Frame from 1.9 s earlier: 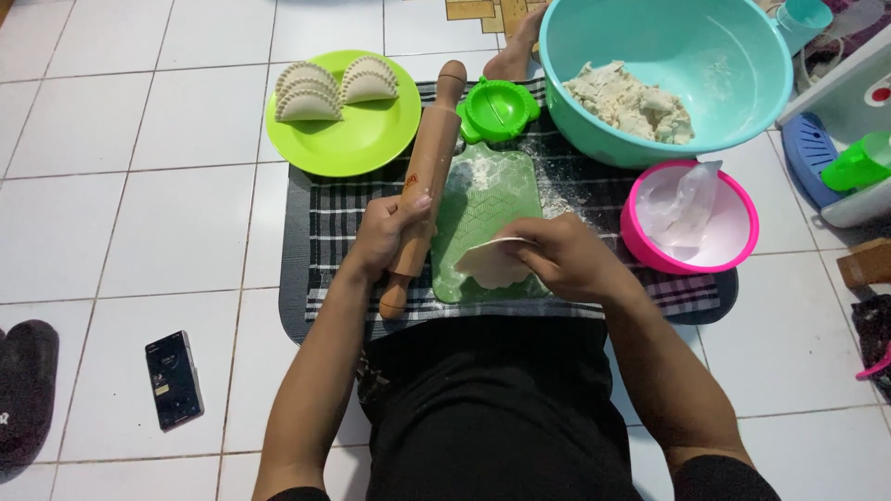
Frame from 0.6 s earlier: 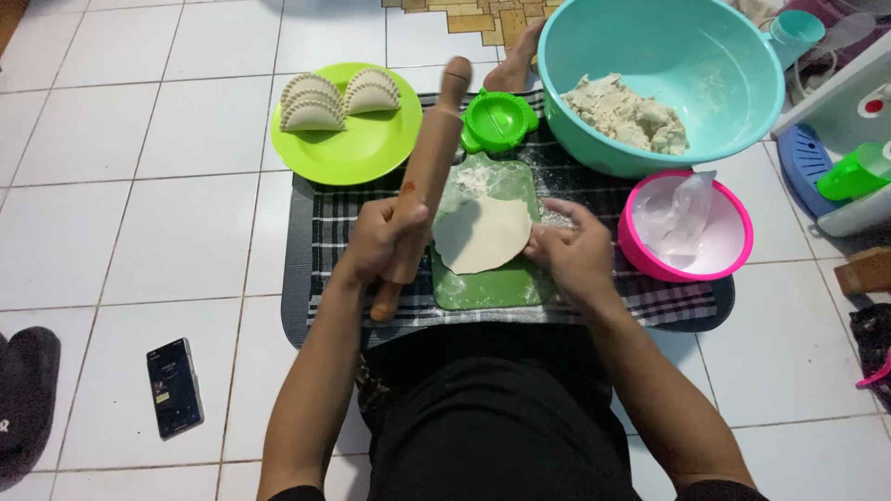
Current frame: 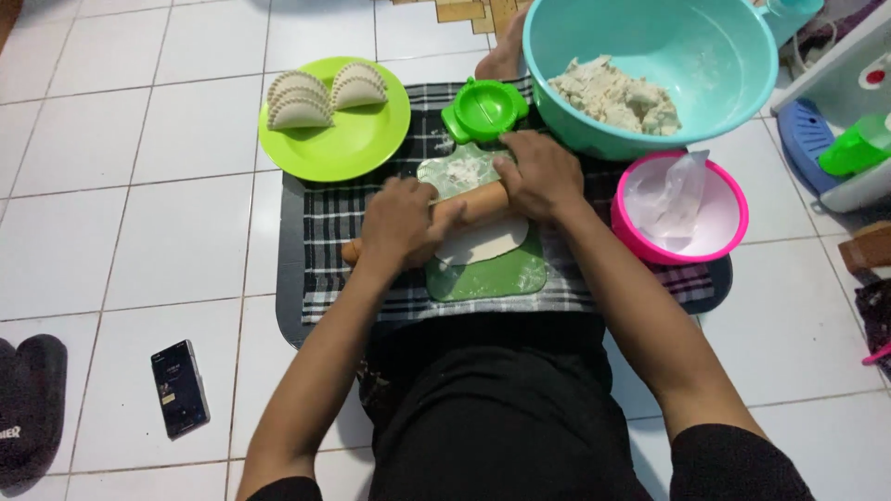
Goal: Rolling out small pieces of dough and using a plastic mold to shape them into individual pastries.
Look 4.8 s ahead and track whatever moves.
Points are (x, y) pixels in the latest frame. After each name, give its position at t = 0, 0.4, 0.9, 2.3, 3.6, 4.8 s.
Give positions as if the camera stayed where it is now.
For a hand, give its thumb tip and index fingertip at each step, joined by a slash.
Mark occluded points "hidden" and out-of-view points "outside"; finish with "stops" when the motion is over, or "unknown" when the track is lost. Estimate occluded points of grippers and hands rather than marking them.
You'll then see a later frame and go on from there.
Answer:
wooden rolling pin: (445, 217) (475, 260) (457, 209) (462, 236) (464, 240) (402, 207)
left hand: (448, 215)/(431, 199) (488, 293)/(440, 240) (433, 174)/(422, 173) (454, 254)/(423, 210) (472, 284)/(424, 222) (412, 216)/(380, 234)
right hand: (498, 162)/(503, 140) (531, 266)/(540, 205) (493, 131)/(495, 99) (508, 243)/(500, 204) (508, 250)/(512, 197) (492, 214)/(506, 195)

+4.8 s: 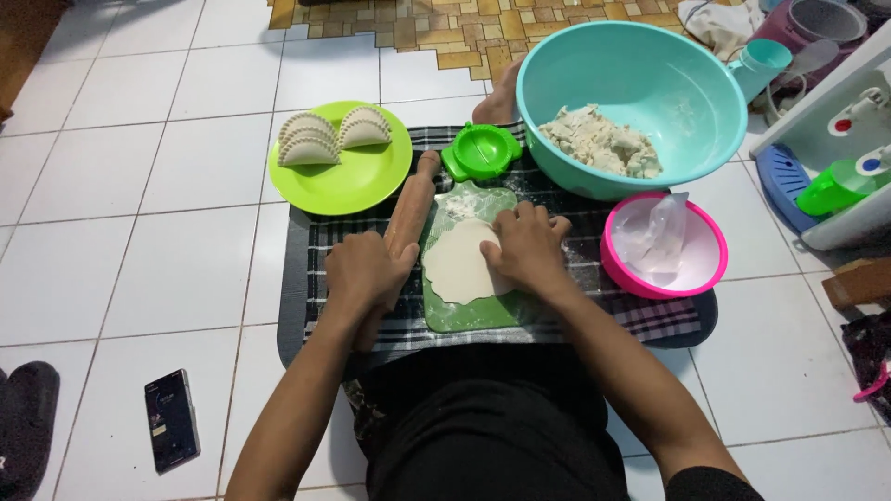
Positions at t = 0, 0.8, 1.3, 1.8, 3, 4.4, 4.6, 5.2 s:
thin dough pastry wrapper: (465, 262) (467, 262) (464, 251) (460, 264) (488, 181) (470, 181) (481, 178) (473, 211)
green plastic pastry mold: (482, 153) (482, 153) (485, 149) (482, 158) hidden (487, 199) (492, 203) (480, 225)
left hand: (409, 248)/(377, 265) (449, 201)/(409, 197) (459, 141)/(450, 134) (457, 149)/(454, 132) (452, 199)/(461, 182) (485, 199)/(472, 177) (494, 190)/(477, 162) (445, 189)/(468, 201)
right hand: (487, 246)/(500, 228) (485, 249)/(491, 241) (482, 253)/(464, 251) (497, 260)/(470, 251) (450, 231)/(452, 195) (494, 209)/(500, 171) (494, 225)/(496, 197) (462, 255)/(489, 242)

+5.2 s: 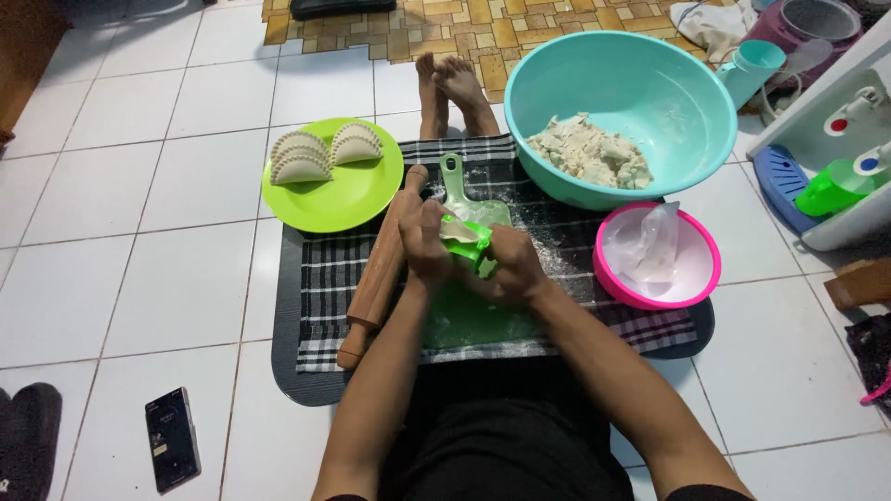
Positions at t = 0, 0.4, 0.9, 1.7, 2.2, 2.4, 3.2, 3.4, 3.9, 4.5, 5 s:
thin dough pastry wrapper: (457, 231) (443, 243) (442, 246) (452, 242) (457, 176) (448, 177) hidden hidden hidden (479, 196) (483, 179)
green plastic pastry mold: (468, 242) (458, 250) (447, 248) (459, 245) (459, 199) (457, 200) (482, 224) (504, 219) (502, 208) (478, 197) (472, 191)
dough trimmings: hidden hidden hidden hidden hidden hidden (507, 203) (551, 181) (574, 164) (608, 167) (608, 167)
left hand: (432, 208)/(456, 217) (406, 206)/(443, 199) (394, 206)/(438, 227) (428, 223)/(453, 225) (461, 213)/(462, 186) (462, 215)/(453, 190) (500, 240)/(491, 198) (505, 238)/(505, 193) (512, 224)/(489, 169) (466, 204)/(473, 188) (419, 193)/(436, 179)
right hand: (452, 272)/(479, 257) (452, 279)/(468, 257) (495, 218)/(493, 199) (461, 270)/(463, 230) (488, 219)/(487, 204) (491, 220)/(485, 225) (500, 219)/(504, 180) (550, 179)/(543, 178) (569, 170)/(559, 152) (486, 225)/(502, 221) (491, 206)/(514, 183)

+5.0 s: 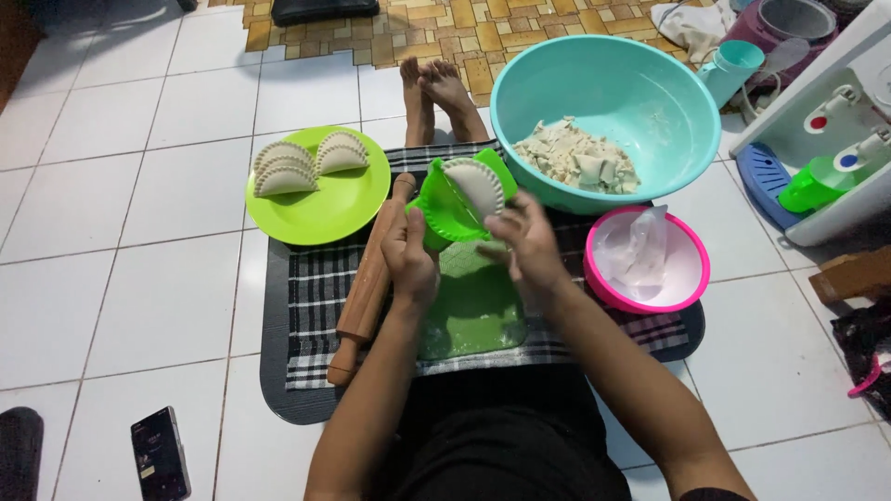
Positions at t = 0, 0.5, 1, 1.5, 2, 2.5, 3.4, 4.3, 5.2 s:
thin dough pastry wrapper: (473, 188) (456, 222) (476, 219) (533, 224) (520, 242) (350, 159) (333, 167) (341, 170) (341, 170)
green plastic pastry mold: (462, 199) (462, 231) (459, 215) (451, 165) (468, 180) (456, 167) stops
small lump of dough: hidden hidden hidden hidden hidden hidden hidden (572, 110) (550, 95)
left hand: (409, 203)/(426, 189) (425, 225)/(426, 194) (442, 222)/(462, 225) (428, 157)/(438, 179) (454, 181)/(437, 180) (331, 154)/(333, 157) (318, 163)/(320, 156) (544, 85)/(561, 102) (584, 68)/(591, 79)
right hand: (482, 215)/(505, 190) (496, 225)/(492, 189) (475, 217)/(477, 209) (541, 215)/(534, 208) (519, 237)/(527, 221) (369, 150)/(374, 146) (356, 170)/(359, 162) (569, 124)/(579, 85) (585, 123)/(589, 119)

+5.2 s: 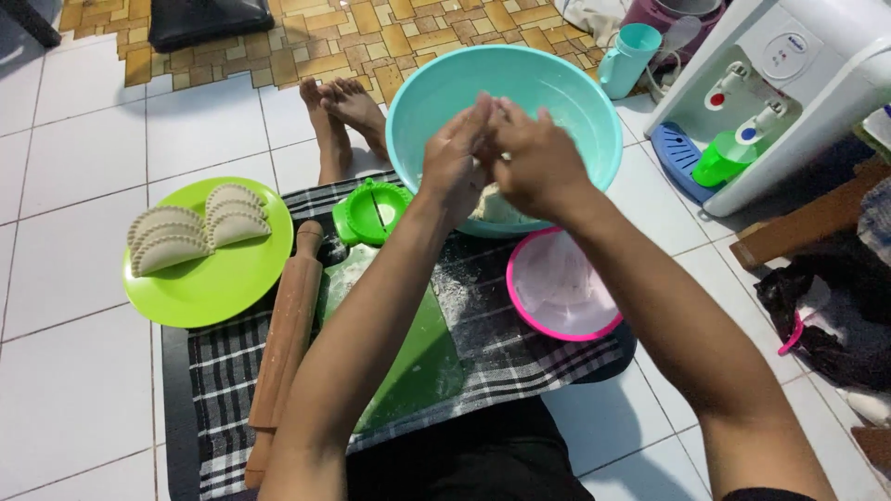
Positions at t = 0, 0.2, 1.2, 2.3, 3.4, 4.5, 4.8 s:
left hand: (484, 100)/(496, 107) (469, 114)/(471, 109) (502, 186)/(495, 186) (448, 118)/(468, 99) (467, 119)/(467, 123) (514, 202)/(475, 179) (516, 204)/(474, 182)
right hand: (497, 158)/(501, 151) (507, 152)/(496, 109) (540, 164)/(545, 179) (533, 166)/(533, 153) (527, 183)/(516, 164) (502, 164)/(504, 143) (510, 155)/(512, 144)

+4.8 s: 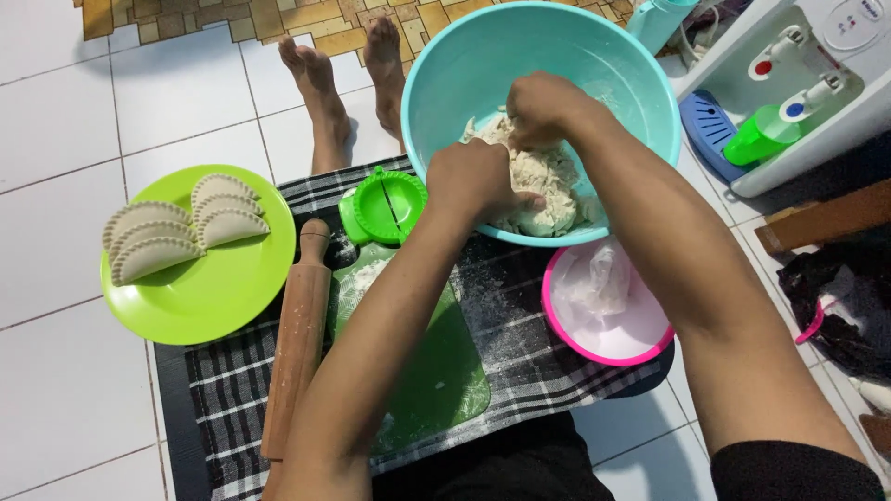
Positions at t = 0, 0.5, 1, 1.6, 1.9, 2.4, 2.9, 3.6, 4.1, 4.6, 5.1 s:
small lump of dough: hidden hidden (490, 116) (482, 134) (500, 123) (458, 138) (462, 145) (489, 157) (468, 148) (479, 148) (505, 166)
left hand: (536, 205)/(488, 178) (533, 208)/(484, 183) (465, 87)/(485, 78) (453, 76)/(472, 101) (473, 99)/(488, 93) (482, 101)/(461, 115) (431, 87)/(470, 108) (459, 91)/(501, 93) (446, 95)/(480, 109) (513, 129)/(510, 106) (484, 97)/(518, 93)
right hand: (528, 143)/(530, 130) (559, 84)/(554, 88) (520, 117)/(517, 99) (538, 134)/(535, 107) (496, 158)/(504, 123) (572, 136)/(575, 149) (555, 188)/(537, 177) (516, 158)/(516, 144) (538, 149)/(549, 152) (549, 144)/(553, 144) (528, 185)/(507, 117)

